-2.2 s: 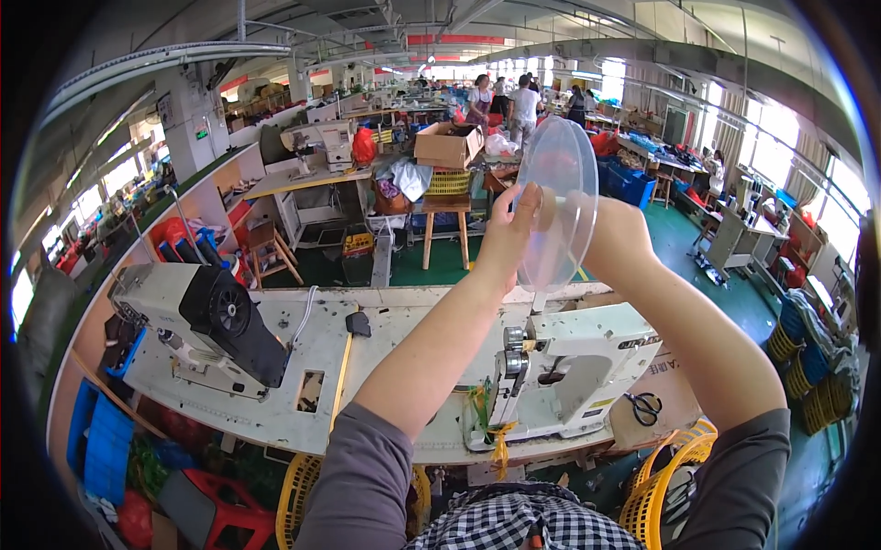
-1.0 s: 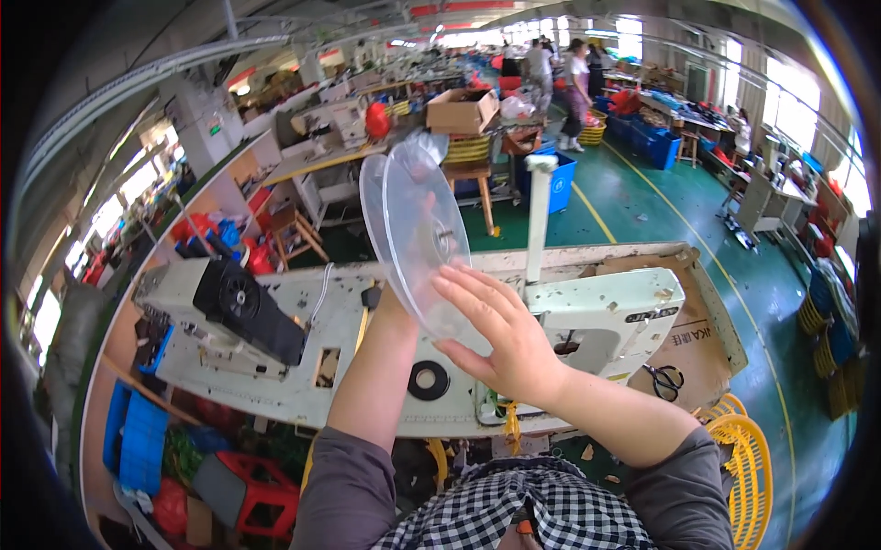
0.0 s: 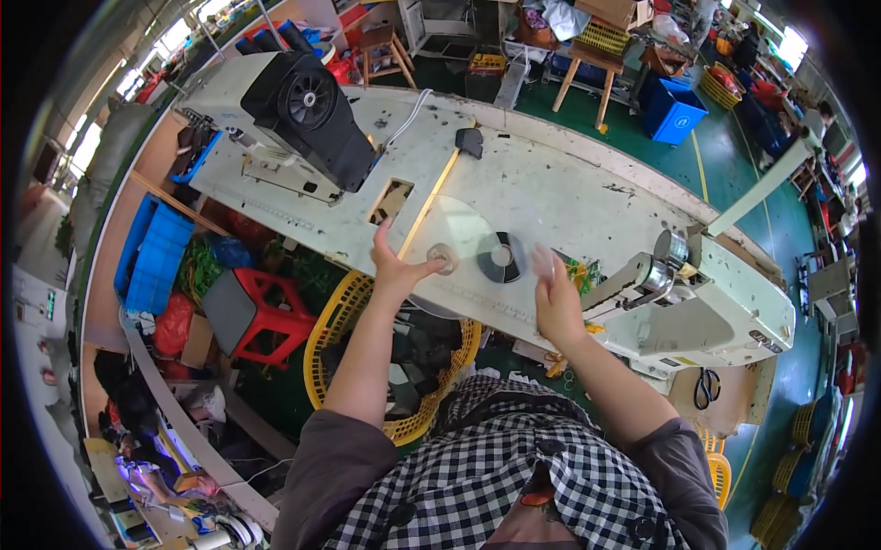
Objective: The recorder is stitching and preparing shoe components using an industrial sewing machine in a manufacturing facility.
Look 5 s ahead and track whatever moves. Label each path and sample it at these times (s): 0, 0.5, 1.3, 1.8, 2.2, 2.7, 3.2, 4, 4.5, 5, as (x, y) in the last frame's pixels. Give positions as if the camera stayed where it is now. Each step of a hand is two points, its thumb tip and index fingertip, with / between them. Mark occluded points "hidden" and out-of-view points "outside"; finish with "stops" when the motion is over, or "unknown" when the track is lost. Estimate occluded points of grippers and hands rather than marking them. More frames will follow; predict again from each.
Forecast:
clear plastic reel disc with center bolt: (442, 257) (397, 280) (424, 321) (425, 308) (419, 302) (453, 285) (380, 307) (363, 327) (433, 277) (461, 285)
clear plastic reel disc: (516, 254) (540, 208) (540, 208) (540, 208) (540, 208) (540, 208) (530, 214) (518, 222) (453, 276) (502, 286)
black tape roll: (501, 257) (501, 257) (495, 285) (434, 282) (421, 277) (443, 271) (393, 293) (381, 319) (449, 272) (492, 283)
empty cardboard tape core: (442, 258) (457, 197) stops
left hand: (441, 262)/(390, 221) (402, 267)/(415, 259) (418, 312)/(432, 301) (433, 294)/(446, 270) (429, 280)/(449, 257) (446, 282)/(458, 255) (409, 266)/(446, 244) (379, 286)/(409, 261) (450, 242)/(475, 217) (485, 237)/(519, 208)
right hand: (542, 280)/(544, 249) (545, 248)/(542, 227) (511, 291)/(526, 281) (444, 313)/(445, 282) (447, 329)/(432, 301) (466, 313)/(462, 286) (439, 368)/(413, 338) (531, 249)/(529, 246) (522, 331)/(496, 292) (548, 368)/(519, 343)

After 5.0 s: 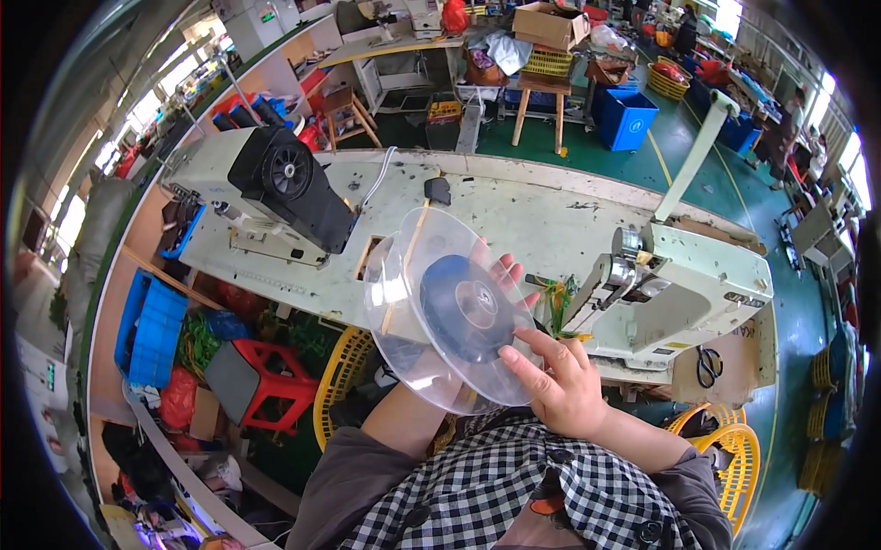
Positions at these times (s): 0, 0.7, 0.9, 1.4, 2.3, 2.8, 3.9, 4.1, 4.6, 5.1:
clear plastic reel disc with center bolt: (443, 316) (567, 177) (641, 100) (686, 73) (704, 90) (699, 85) (693, 93) (686, 86) (667, 85) (681, 84)
clear plastic reel disc: (475, 305) (613, 178) (658, 109) (692, 81) (717, 104) (704, 97) (707, 106) (701, 100) (684, 92) (698, 96)
black tape roll: (468, 307) (584, 182) (653, 111) (698, 88) (711, 102) (703, 99) (701, 103) (692, 98) (674, 94) (687, 95)
left hand: (457, 271)/(483, 242) (551, 177)/(574, 151) (614, 109)/(633, 107) (630, 72)/(657, 92) (681, 86)/(681, 96) (671, 84)/(675, 77) (660, 76)/(664, 74) (658, 76)/(661, 74) (643, 87)/(654, 88) (652, 82)/(672, 99)
right hand: (535, 373)/(500, 352) (584, 311)/(618, 227) (624, 225)/(667, 153) (674, 189)/(715, 125) (713, 99)/(701, 120) (707, 128)/(718, 120) (712, 121)/(714, 142) (713, 131)/(722, 136) (710, 118)/(700, 131) (712, 104)/(707, 122)

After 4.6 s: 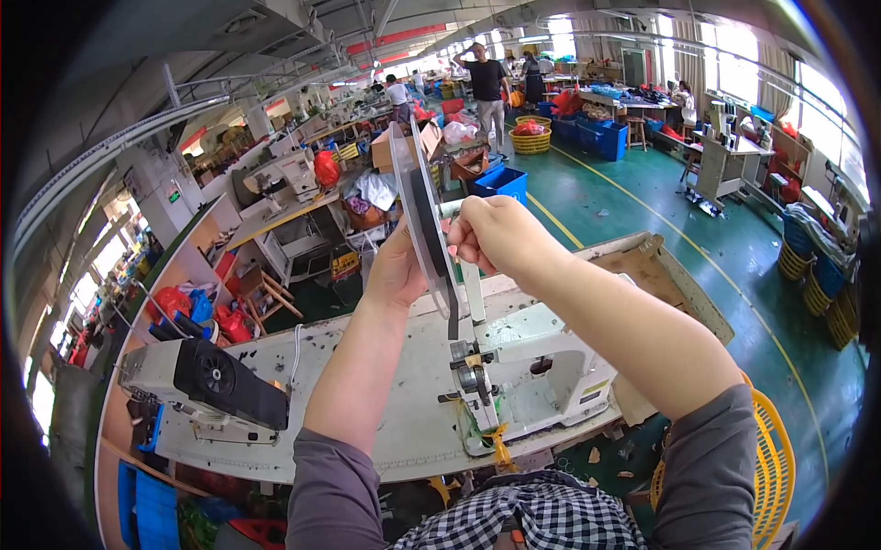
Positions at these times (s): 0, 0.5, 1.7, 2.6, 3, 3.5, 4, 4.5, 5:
left hand: (416, 223)/(437, 208) (417, 217)/(448, 213) (412, 209)/(439, 197) (451, 315)/(454, 315) (432, 340)/(434, 344) (435, 368)/(441, 370) (458, 376)/(458, 381) (450, 374)/(455, 379) (476, 382)/(481, 385)
right hand: (467, 218)/(463, 236) (464, 205)/(459, 229) (478, 230)/(489, 215) (526, 319)/(535, 321) (525, 328)/(533, 326) (512, 333)/(515, 332) (452, 351)/(463, 348) (451, 345)/(468, 338) (459, 348)/(471, 340)

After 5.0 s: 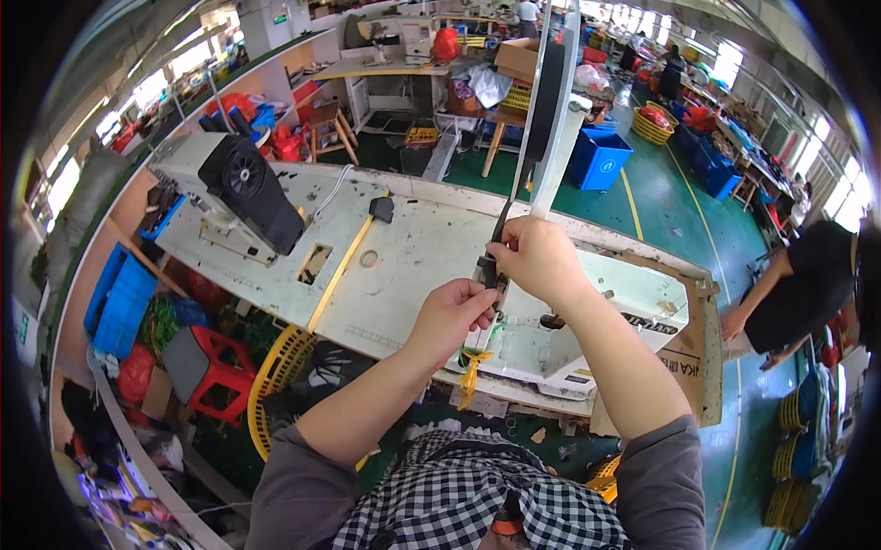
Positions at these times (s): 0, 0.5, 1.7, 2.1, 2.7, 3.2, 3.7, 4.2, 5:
empty cardboard tape core: (369, 257) (369, 257) (369, 257) (369, 257) (382, 261) (390, 263) hidden hidden hidden
left hand: (493, 294)/(496, 300) (469, 302)/(479, 293) (451, 269)/(450, 268) (386, 416)/(383, 423) (397, 535)/(409, 541) (404, 522)/(410, 522) (384, 512)/(386, 516) (369, 494)/(371, 498) (319, 404)/(316, 404)
right hand: (496, 250)/(512, 250) (513, 251)/(532, 252) (513, 254)/(528, 253) (507, 292)/(512, 288) (371, 259)/(371, 236) (405, 265)/(400, 251) (408, 403)/(405, 407) (458, 426)/(442, 421) (387, 409)/(392, 424)

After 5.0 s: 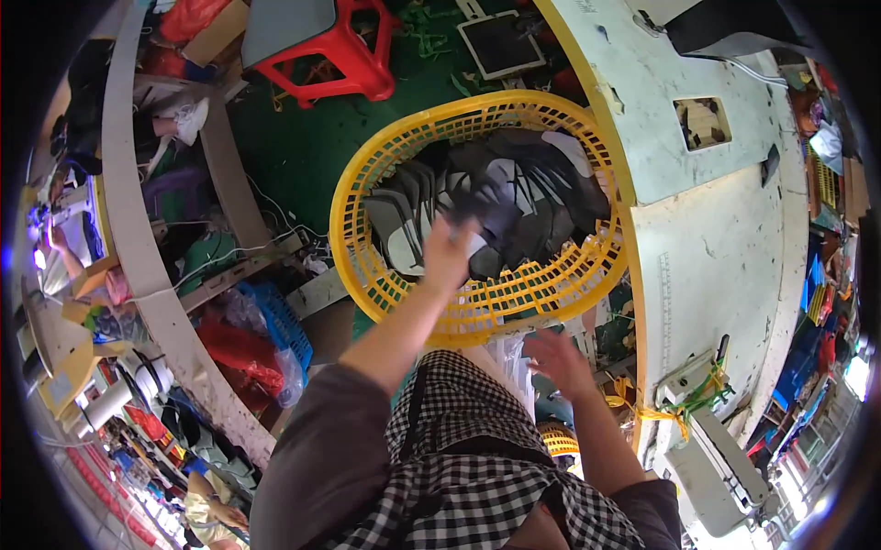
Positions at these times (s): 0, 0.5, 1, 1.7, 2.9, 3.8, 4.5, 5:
stack of gray shoe uppers: (489, 206) (503, 304) (482, 267) (420, 241) (504, 258) (644, 548) (686, 508) (695, 500)
left hand: (474, 226)/(466, 217) (464, 275)/(467, 259) (387, 259)/(391, 251) (385, 249)/(383, 251) (469, 261)/(488, 245) outside/(679, 541) (682, 537)/(733, 511) (684, 510)/(743, 497)
right hand: (560, 331)/(537, 332) (502, 302)/(508, 278) (501, 327)/(504, 288) (433, 274)/(442, 257) (512, 302)/(528, 261) outside/(655, 524) (626, 518)/(665, 480) (645, 515)/(689, 484)

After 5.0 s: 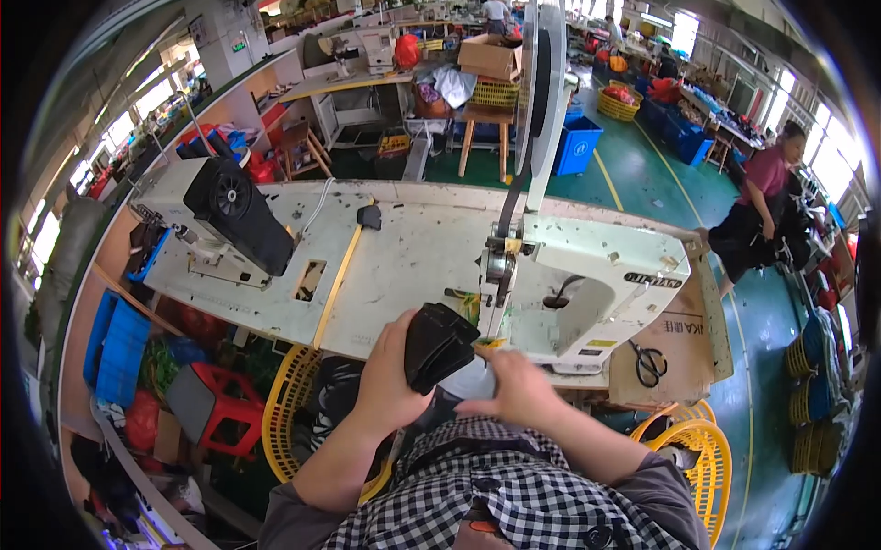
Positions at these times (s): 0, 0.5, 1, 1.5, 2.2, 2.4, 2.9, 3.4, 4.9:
stack of gray shoe uppers: (447, 357) (453, 286) (453, 285) (431, 274) (450, 352) (439, 310) (458, 285) (414, 312) (447, 276)
single gray shoe upper: hidden (484, 285) (482, 269) (484, 261) (492, 261) (492, 261) hidden hidden hidden
left hand: (430, 373)/(416, 310) (433, 286)/(412, 254) (436, 282)/(414, 256) (437, 270)/(420, 255) (435, 351)/(423, 300) (421, 303)/(394, 258) (441, 278)/(421, 258) (441, 313)/(420, 291) (449, 268)/(430, 248)
right hand: (461, 408)/(484, 354) (532, 300)/(530, 293) (534, 277)/(533, 267) (539, 270)/(540, 260) (496, 411)/(504, 362) (543, 342)/(546, 327) (541, 281)/(536, 273) (554, 323)/(520, 323) (544, 274)/(539, 268)

